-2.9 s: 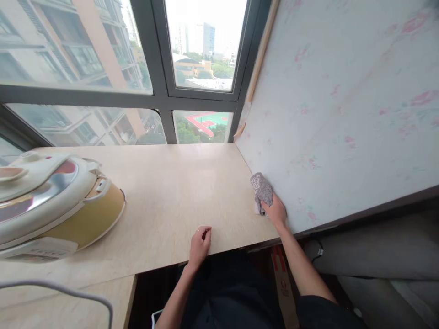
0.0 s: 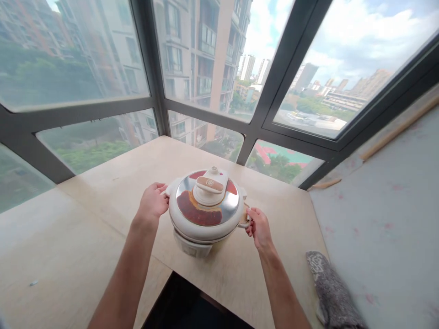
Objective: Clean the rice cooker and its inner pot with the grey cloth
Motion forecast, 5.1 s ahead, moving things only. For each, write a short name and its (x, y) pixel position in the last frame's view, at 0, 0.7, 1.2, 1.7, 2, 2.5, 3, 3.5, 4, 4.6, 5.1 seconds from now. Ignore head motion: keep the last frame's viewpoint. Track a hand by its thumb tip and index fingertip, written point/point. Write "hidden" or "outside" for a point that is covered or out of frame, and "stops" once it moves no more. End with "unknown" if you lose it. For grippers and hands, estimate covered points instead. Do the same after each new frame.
yellow and white rice cooker body: (206, 224) (225, 236) (224, 234) (222, 234) (221, 235) (225, 234) (224, 235) (223, 235) (224, 235) (226, 229) (225, 228)
white and maroon cooker lid: (206, 198) (229, 210) (227, 208) (230, 219) (226, 215) (227, 215) (226, 215) (227, 217) (226, 216) (257, 181) (302, 199)
left hand: (164, 187)/(167, 185) (191, 200)/(189, 200) (190, 201)/(190, 205) unknown
right hand: (246, 208)/(248, 215) (275, 226)/(269, 229) (287, 234)/(287, 224) (234, 205)/(236, 190) (216, 198)/(227, 191) (217, 202)/(228, 194) (217, 196)/(226, 189) (219, 191)/(230, 186) (218, 194)/(227, 185) (254, 158)/(264, 168) (301, 180)/(305, 182)

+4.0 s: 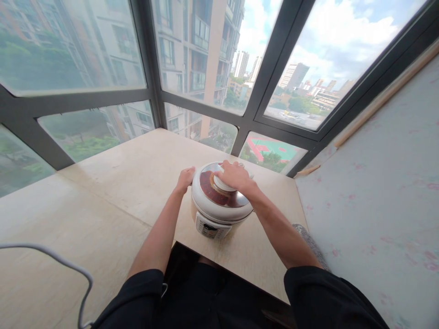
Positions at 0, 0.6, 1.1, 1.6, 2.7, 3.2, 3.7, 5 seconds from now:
yellow and white rice cooker body: (219, 210) (221, 204) (222, 203) hidden (220, 199) (224, 197) (213, 199) (213, 199)
white and maroon cooker lid: (222, 189) (248, 159) (285, 178) (284, 190) (282, 192) (286, 192) stops
black and bronze inner pot: hidden (224, 190) (223, 191) hidden (217, 193) (221, 188) (210, 188) (219, 178)
right hand: (215, 171)/(222, 166) (245, 141)/(253, 149) (285, 162)/(288, 165) (283, 179)/(286, 179) (281, 187)/(286, 182) (255, 191)/(252, 198) (247, 187)/(246, 187) (254, 166)/(250, 163)

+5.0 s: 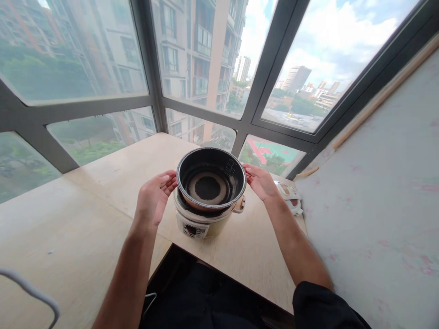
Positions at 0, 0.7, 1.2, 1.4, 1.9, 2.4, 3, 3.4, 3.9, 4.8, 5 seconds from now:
grey patterned cloth: (307, 251) (307, 251) (307, 251) (307, 251) (307, 251) (306, 255) (322, 259) (307, 244) (258, 243) (265, 228) (283, 235)
black and bronze inner pot: (211, 180) (301, 230) (278, 240) (275, 240) (270, 241) (270, 241) (269, 240) (267, 241) (273, 243) (270, 246) (270, 244)
left hand: (169, 178)/(173, 173) (263, 218)/(261, 209) (255, 235)/(250, 226) (250, 234)/(246, 226) (246, 233)/(243, 227) (253, 234)/(249, 216) (250, 235)/(247, 215) (250, 234)/(247, 217) (236, 225)/(247, 217) (247, 229)/(247, 216) (246, 230)/(246, 215)
right hand: (247, 169)/(244, 166) (340, 230)/(337, 221) (312, 247)/(311, 240) (308, 246)/(307, 240) (302, 247)/(301, 241) (297, 246)/(307, 235) (322, 252)/(328, 245) (306, 232)/(307, 224) (251, 234)/(250, 214) (262, 219)/(261, 208) (280, 224)/(279, 217)

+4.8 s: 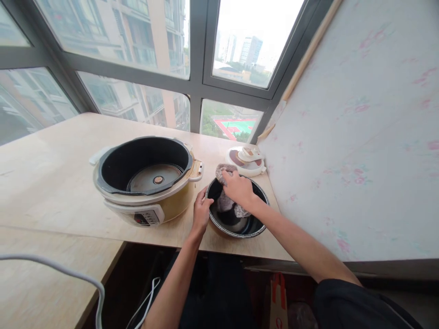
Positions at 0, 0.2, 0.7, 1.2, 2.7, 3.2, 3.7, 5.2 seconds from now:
grey patterned cloth: (229, 192) (248, 193) (262, 231) (234, 222) (240, 200) (225, 191) (230, 200) (229, 208)
right hand: (226, 184)/(224, 174) (244, 184)/(243, 178) (252, 219)/(245, 212) (217, 211)/(212, 204) (236, 211)/(234, 215) (210, 211)/(210, 213) (230, 191)/(228, 191) (217, 203)/(215, 191)

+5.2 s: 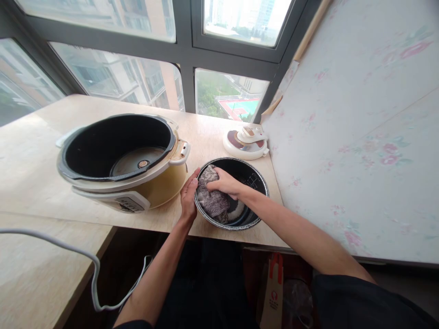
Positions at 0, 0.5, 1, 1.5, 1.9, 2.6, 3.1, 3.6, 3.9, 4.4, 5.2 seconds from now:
grey patterned cloth: (213, 196) (224, 210) (219, 210) (215, 188) (230, 186) (231, 191) (228, 195) (227, 200) (222, 182) (237, 191) (237, 190)
left hand: (197, 179)/(200, 170) (197, 178)/(200, 170) (198, 178)/(201, 170) (198, 178)/(201, 170) (200, 183)/(198, 168) (203, 208)/(199, 192) (201, 183)/(201, 173) (201, 189)/(206, 163) (199, 191)/(203, 165) stops
right hand: (206, 189)/(205, 176) (229, 208)/(214, 208) (228, 214)/(204, 202) (214, 182)/(212, 168) (233, 174)/(229, 166) (227, 185)/(221, 173) (218, 209)/(204, 203) (211, 188)/(207, 186) (222, 176)/(217, 171) (241, 177)/(239, 173) (227, 183)/(227, 187)

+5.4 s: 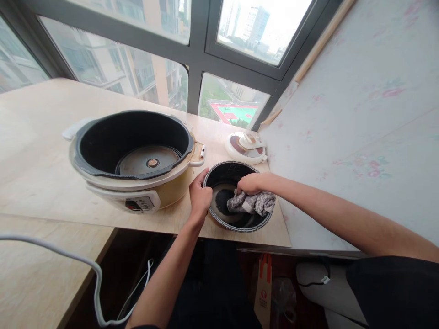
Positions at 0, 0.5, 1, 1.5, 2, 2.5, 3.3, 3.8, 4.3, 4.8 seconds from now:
grey patterned cloth: (251, 202) (246, 216) (242, 220) (234, 197) (226, 208) (269, 192) (270, 237) (286, 215) (288, 212) (290, 208)
black and bronze inner pot: (239, 197) (240, 199) (240, 199) (240, 198) (240, 199) (241, 200) (246, 198) (247, 211) (246, 209) (249, 215)
left hand: (209, 191)/(209, 168) (212, 193)/(211, 169) (212, 194)/(212, 170) (212, 194)/(213, 170) (211, 194)/(213, 170) (219, 189)/(216, 176) (258, 213)/(244, 220) (256, 204)/(235, 219) (230, 194)/(209, 207) (232, 196)/(228, 206)
right hand: (247, 192)/(237, 196) (235, 217)/(233, 221) (233, 220)/(226, 224) (233, 184)/(228, 182) (225, 216)/(212, 203) (268, 193)/(278, 174) (270, 241)/(287, 222) (288, 206)/(285, 188) unknown

